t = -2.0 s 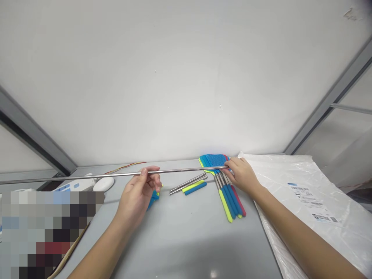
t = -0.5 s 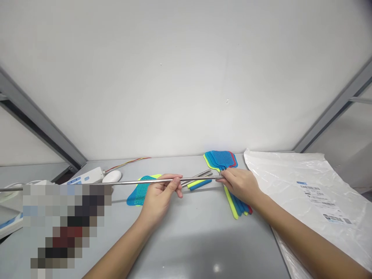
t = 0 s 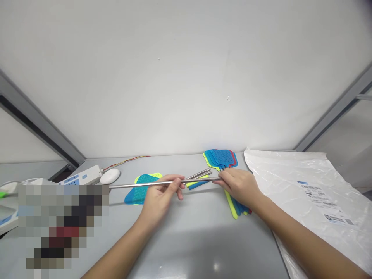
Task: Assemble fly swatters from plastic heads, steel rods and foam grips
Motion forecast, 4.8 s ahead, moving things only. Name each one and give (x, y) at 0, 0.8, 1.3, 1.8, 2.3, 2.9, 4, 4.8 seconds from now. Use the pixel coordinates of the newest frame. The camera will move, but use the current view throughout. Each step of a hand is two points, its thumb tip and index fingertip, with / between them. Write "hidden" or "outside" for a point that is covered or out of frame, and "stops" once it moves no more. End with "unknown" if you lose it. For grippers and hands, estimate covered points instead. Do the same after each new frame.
green fly swatter: (119, 186) (119, 169) (120, 173) (122, 173) (137, 166) (151, 177) (165, 174) (177, 178)
left hand: (179, 179)/(184, 179) (166, 170)/(170, 172) (171, 174)/(172, 175) (172, 175)/(174, 177) (133, 161)/(146, 162) (167, 173)/(177, 179) (118, 171)/(136, 165) (162, 175)/(164, 176)
right hand: (216, 180)/(225, 182) (222, 175)/(231, 179) (218, 179)/(228, 183) (216, 182)/(228, 184) (226, 173)/(236, 176) (220, 179)/(231, 182) (227, 176)/(236, 178) (218, 184)/(229, 186)

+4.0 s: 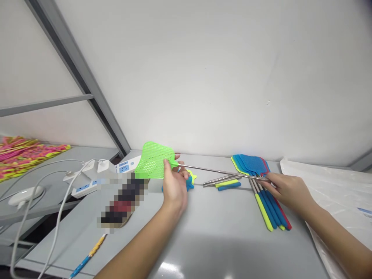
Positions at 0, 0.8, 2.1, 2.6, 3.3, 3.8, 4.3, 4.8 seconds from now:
green fly swatter: (201, 169) (211, 174) (205, 177) (206, 175) (208, 176) (230, 155) (264, 172) (264, 176)
left hand: (168, 159)/(179, 157) (202, 169)/(201, 170) (200, 171)/(208, 174) (208, 172)/(216, 173) (211, 173)/(210, 181) (227, 186)/(231, 181) (224, 185)/(229, 188) (226, 189)/(227, 193)
right hand: (262, 182)/(271, 186) (252, 187)/(264, 193) (244, 199)/(245, 199) (244, 201)/(241, 197) (238, 207)/(232, 198) (251, 190)/(244, 186) (284, 197)/(287, 202) (279, 202)/(278, 203)

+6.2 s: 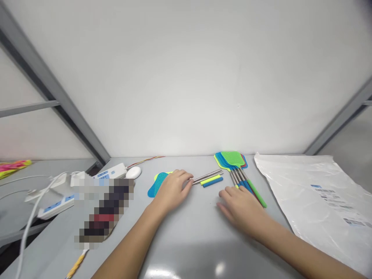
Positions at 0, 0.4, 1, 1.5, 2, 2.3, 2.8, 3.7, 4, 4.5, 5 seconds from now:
blue plastic swatter head: (158, 185) (158, 185) (158, 185) (158, 185) (175, 182) (172, 187) (175, 179) (165, 182) (164, 181) (173, 179) (172, 177)
blue foam grip: (213, 182) (213, 182) (213, 182) (213, 182) (213, 182) (213, 182) (213, 182) (213, 182) (213, 182) (213, 182) (205, 187)
left hand: (194, 181)/(197, 181) (194, 186)/(196, 181) (203, 191)/(205, 182) (203, 192)/(205, 184) (184, 184)/(185, 176) (180, 201)/(177, 174) (184, 185)/(182, 176) (194, 194)/(198, 189) (190, 192)/(192, 183) (184, 187)/(176, 168) (179, 183)/(176, 169)
right hand: (221, 203)/(225, 203) (196, 225)/(202, 227) (236, 271)/(242, 264) (216, 231)/(222, 225) (217, 180)/(218, 182) (206, 188)/(208, 185) (197, 196)/(197, 185) (190, 222)/(190, 208) (194, 214)/(194, 206) (195, 212)/(194, 204) (204, 197)/(203, 193)

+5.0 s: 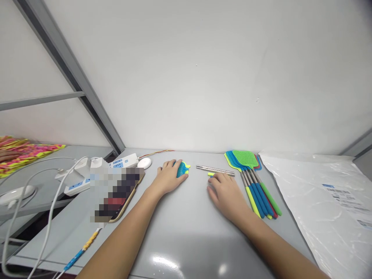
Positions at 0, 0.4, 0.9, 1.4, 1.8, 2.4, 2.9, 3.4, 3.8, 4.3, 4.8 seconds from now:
blue plastic swatter head: (180, 169) (180, 165) (201, 189) (197, 187) (197, 187) (199, 187) (198, 187) (192, 194) stops
blue foam grip: (212, 178) (215, 179) (216, 185) (215, 190) (214, 190) (221, 191) stops
steel rod: (216, 171) (216, 171) (216, 171) (216, 171) (216, 171) (216, 171) (214, 170) (217, 170) (219, 169) (220, 170) (238, 161)
left hand: (186, 174)/(184, 161) (187, 171)/(186, 159) (210, 201)/(209, 184) (210, 198)/(206, 181) (209, 197)/(206, 181) (212, 195)/(211, 187) (211, 189)/(211, 183) (216, 179)/(214, 166) (218, 177)/(217, 166) (218, 178)/(217, 171) (218, 172)/(219, 166)
right hand: (210, 188)/(209, 184) (220, 183)/(218, 179) (220, 185)/(220, 184) (218, 191)/(216, 190) (217, 191)/(216, 190) (231, 175)/(231, 175) (228, 173)/(228, 170) (228, 170)/(228, 171) (226, 171)/(227, 173) (229, 174)/(229, 175) (257, 159)/(255, 161)

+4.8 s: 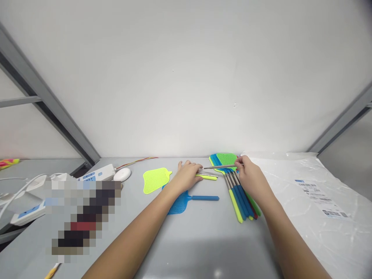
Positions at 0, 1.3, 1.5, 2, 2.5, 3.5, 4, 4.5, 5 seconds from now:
blue foam grip: (206, 198) (202, 200) (201, 196) (203, 185) (205, 186) (206, 185) (205, 188) (212, 182) (213, 183)
steel rod: (220, 167) (180, 183) (179, 181) (180, 183) (181, 183) (182, 182) (186, 185) (186, 177) (189, 181)
left hand: (203, 179)/(204, 172) (180, 178)/(171, 190) (177, 176)/(168, 190) (176, 177)/(169, 191) (177, 176)/(169, 190) (177, 176)/(171, 188) (184, 181)/(179, 189) (183, 180)/(178, 173) (184, 183)/(183, 187)
right hand: (238, 163)/(236, 165) (202, 202)/(202, 196) (204, 196)/(204, 198) (203, 187)/(201, 187) (204, 188)/(203, 188) (204, 187)/(205, 186) (203, 189)/(203, 188) (210, 183)/(210, 182) (211, 184)/(211, 182)

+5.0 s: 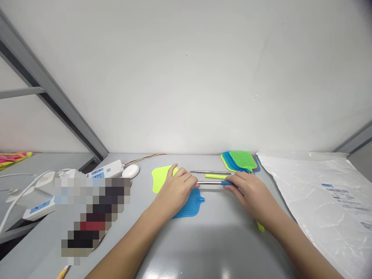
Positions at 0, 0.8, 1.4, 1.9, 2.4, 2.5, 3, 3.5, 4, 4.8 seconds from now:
blue foam grip: (228, 184) (225, 184) (219, 175) (221, 178) (221, 188) (221, 191) (215, 194) (215, 196) (239, 186) (244, 170)
steel rod: (205, 183) (205, 184) (196, 172) (199, 177) (203, 186) (204, 189) (207, 193) (207, 194) (207, 183) (228, 195)
left hand: (197, 183)/(195, 187) (198, 184)/(195, 190) (184, 173)/(184, 175) (190, 178)/(190, 181) (199, 187)/(198, 192) (201, 188)/(198, 194) (203, 193)/(198, 199) (199, 193)/(200, 199) (196, 182)/(193, 188) (223, 207)/(220, 216)
right hand: (228, 185)/(226, 184) (225, 186)/(225, 188) (236, 176)/(242, 188) (235, 178)/(244, 191) (223, 189)/(230, 198) (220, 193)/(225, 200) (215, 198)/(224, 202) (213, 199)/(221, 204) (229, 185)/(235, 183) (240, 159)/(238, 157)

